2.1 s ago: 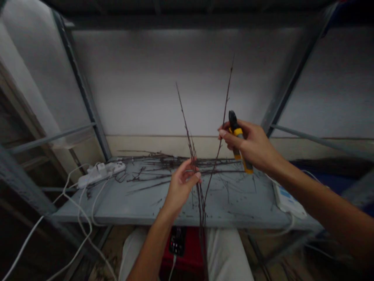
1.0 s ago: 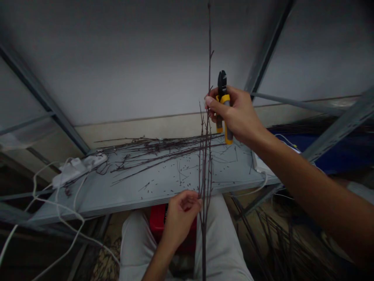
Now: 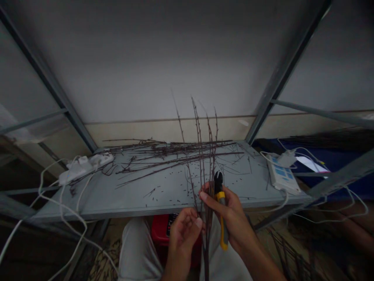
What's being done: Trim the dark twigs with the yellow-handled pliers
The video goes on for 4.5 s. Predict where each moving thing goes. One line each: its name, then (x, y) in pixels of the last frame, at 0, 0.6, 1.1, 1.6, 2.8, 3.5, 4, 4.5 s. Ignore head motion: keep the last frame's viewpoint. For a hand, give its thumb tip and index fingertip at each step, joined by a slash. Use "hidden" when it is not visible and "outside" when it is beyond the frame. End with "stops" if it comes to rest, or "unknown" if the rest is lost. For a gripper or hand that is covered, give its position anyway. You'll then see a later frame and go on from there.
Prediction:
yellow-handled pliers: (221, 201) (220, 204) (221, 196) hidden hidden (250, 176) (224, 153) (234, 141)
dark branched twig: (205, 187) (204, 177) (205, 162) (202, 165) (199, 160) (208, 161) (203, 157) (199, 155)
left hand: (200, 219)/(198, 225) (199, 178)/(199, 177) (199, 156)/(198, 157) (191, 156)/(196, 158) (197, 151)/(196, 148) (212, 159)/(209, 157) (210, 160)/(207, 161) (204, 158)/(202, 155)

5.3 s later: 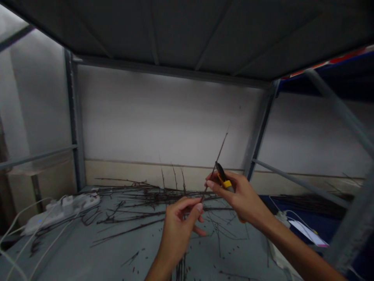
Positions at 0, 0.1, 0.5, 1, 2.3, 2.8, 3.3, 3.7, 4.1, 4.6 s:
yellow-handled pliers: (226, 182) (226, 181) (225, 186) (228, 196) (225, 185) (234, 171) (228, 173) (224, 178) (216, 176) (217, 173)
dark branched twig: (199, 205) (200, 205) (197, 214) (193, 208) (195, 199) (201, 197) (203, 188) (198, 188) (197, 188) (189, 187)
left hand: (203, 206)/(204, 202) (205, 205)/(206, 205) (206, 194)/(209, 198) (202, 197)/(207, 197) (199, 198)/(195, 198) (202, 203)/(198, 202) (207, 189)/(210, 187) (201, 185)/(203, 187) (198, 188)/(203, 191) (190, 186)/(195, 189)
right hand: (208, 182)/(208, 185) (209, 182)/(210, 186) (210, 187)/(209, 189) (236, 199)/(234, 197) (211, 185)/(212, 191) (217, 168)/(216, 175) (208, 173)/(212, 177) (210, 177)/(211, 177) (216, 175)/(208, 167) (211, 173)/(209, 175)

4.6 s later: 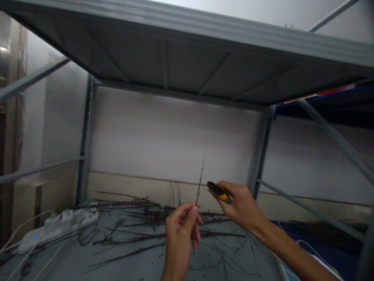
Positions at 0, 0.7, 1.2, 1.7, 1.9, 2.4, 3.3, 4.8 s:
yellow-handled pliers: (223, 194) (224, 183) (223, 181) (223, 181) (224, 183) (223, 183) (221, 181) (251, 198)
dark branched twig: (196, 207) (198, 208) (198, 210) (198, 210) (196, 209) (197, 209) (196, 211) outside
left hand: (197, 206)/(201, 210) (199, 209)/(201, 210) (200, 211)/(203, 214) (200, 211)/(203, 214) (198, 209)/(201, 212) (198, 211)/(201, 214) (199, 212)/(201, 214) outside/(187, 273)
right hand: (217, 194)/(214, 195) (211, 184)/(217, 189) (211, 184)/(222, 182) (211, 185)/(223, 185) (211, 189)/(223, 188) (210, 189)/(221, 187) (207, 184)/(222, 189) (227, 190)/(233, 196)

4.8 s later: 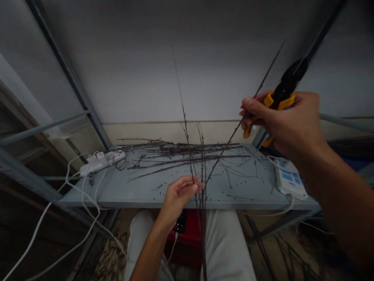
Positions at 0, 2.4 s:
yellow-handled pliers: (279, 100) (223, 116)
dark branched twig: (203, 187) (200, 141)
left hand: (196, 184)/(197, 177) (205, 155)/(198, 144)
right hand: (244, 100)/(249, 108) (203, 117)/(204, 123)

